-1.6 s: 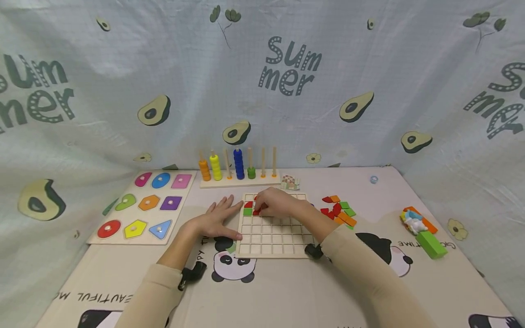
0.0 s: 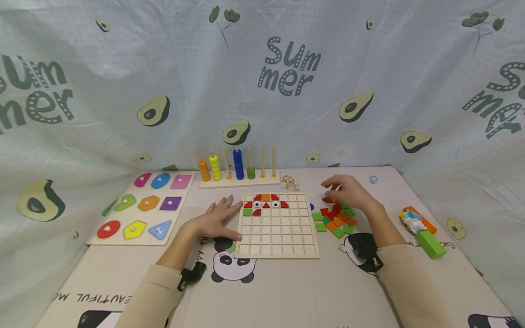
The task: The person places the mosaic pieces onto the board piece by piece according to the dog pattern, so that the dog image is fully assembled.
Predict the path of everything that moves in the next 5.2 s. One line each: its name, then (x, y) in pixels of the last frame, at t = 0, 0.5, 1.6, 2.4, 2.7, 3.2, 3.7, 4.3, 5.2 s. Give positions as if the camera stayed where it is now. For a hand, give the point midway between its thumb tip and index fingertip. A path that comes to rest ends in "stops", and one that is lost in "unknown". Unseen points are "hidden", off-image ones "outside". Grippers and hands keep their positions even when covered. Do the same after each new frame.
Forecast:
red quarter-circle tile: (327, 200) (326, 199) (274, 209) stops
green square tile: (345, 206) (345, 206) (345, 206) (345, 206) (345, 206) (345, 206) (345, 206) (346, 204) (295, 191)
right hand: (319, 190) (322, 199) (271, 209) (269, 216) (269, 215) (294, 194) (334, 199) (341, 204) (292, 192)

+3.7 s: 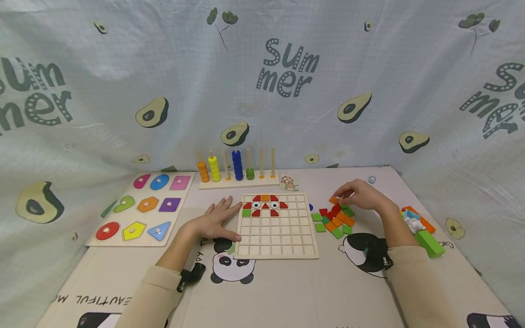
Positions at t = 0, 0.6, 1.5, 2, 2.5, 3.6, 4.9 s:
green square tile: (344, 206) (345, 205) (294, 192) (284, 210) stops
red quarter-circle tile: (323, 212) (323, 212) (323, 212) hidden hidden (323, 211) (266, 208)
right hand: (333, 199) (340, 204) (291, 193) (281, 211) (281, 214) (318, 211) (262, 208)

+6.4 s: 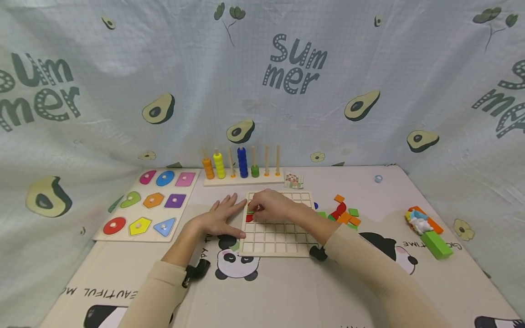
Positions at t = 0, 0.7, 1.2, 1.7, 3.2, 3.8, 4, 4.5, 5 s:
red quarter-circle tile: (336, 214) (336, 214) (337, 212) (333, 199) (259, 214) (259, 216) stops
right hand: (249, 216) (326, 202) (336, 209) (330, 198) (255, 215) (255, 218) stops

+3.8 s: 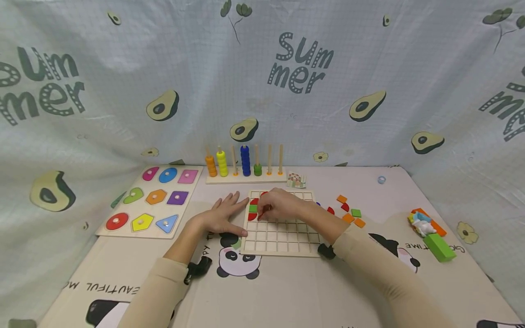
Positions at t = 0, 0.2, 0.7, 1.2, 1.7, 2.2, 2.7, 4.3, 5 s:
orange square tile: (339, 227) (339, 227) (339, 227) (339, 227) (339, 227) (339, 227) (339, 227) (339, 225) (301, 205)
right hand: (257, 218) (257, 219) (259, 220) (256, 221) (259, 221) (259, 221) (295, 199) (339, 222) (298, 204)

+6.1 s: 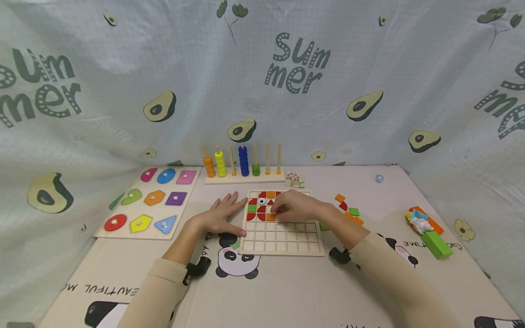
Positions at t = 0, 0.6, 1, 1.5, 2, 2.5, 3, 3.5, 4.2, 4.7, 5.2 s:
red quarter-circle tile: (329, 210) (329, 210) (329, 211) (333, 202) (304, 196) (281, 214) stops
red quarter-circle tile: (343, 206) (343, 206) (343, 206) (343, 206) (343, 206) (343, 206) (343, 206) (343, 206) (343, 206) (345, 206) (332, 199)
right hand: (271, 216) (323, 201) (325, 211) (328, 203) (300, 197) (276, 215) (274, 218) (282, 210) (336, 202) (340, 208) (328, 200)

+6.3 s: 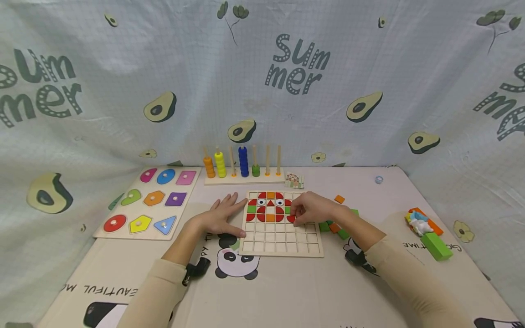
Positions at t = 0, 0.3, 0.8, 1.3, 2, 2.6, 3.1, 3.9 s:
green square tile: (354, 212) (354, 212) (354, 212) (354, 212) (353, 211) (348, 199) (305, 201) (271, 224)
right hand: (290, 222) (288, 221) (287, 220) (307, 202) (349, 212) (344, 199) (302, 201) (270, 228)

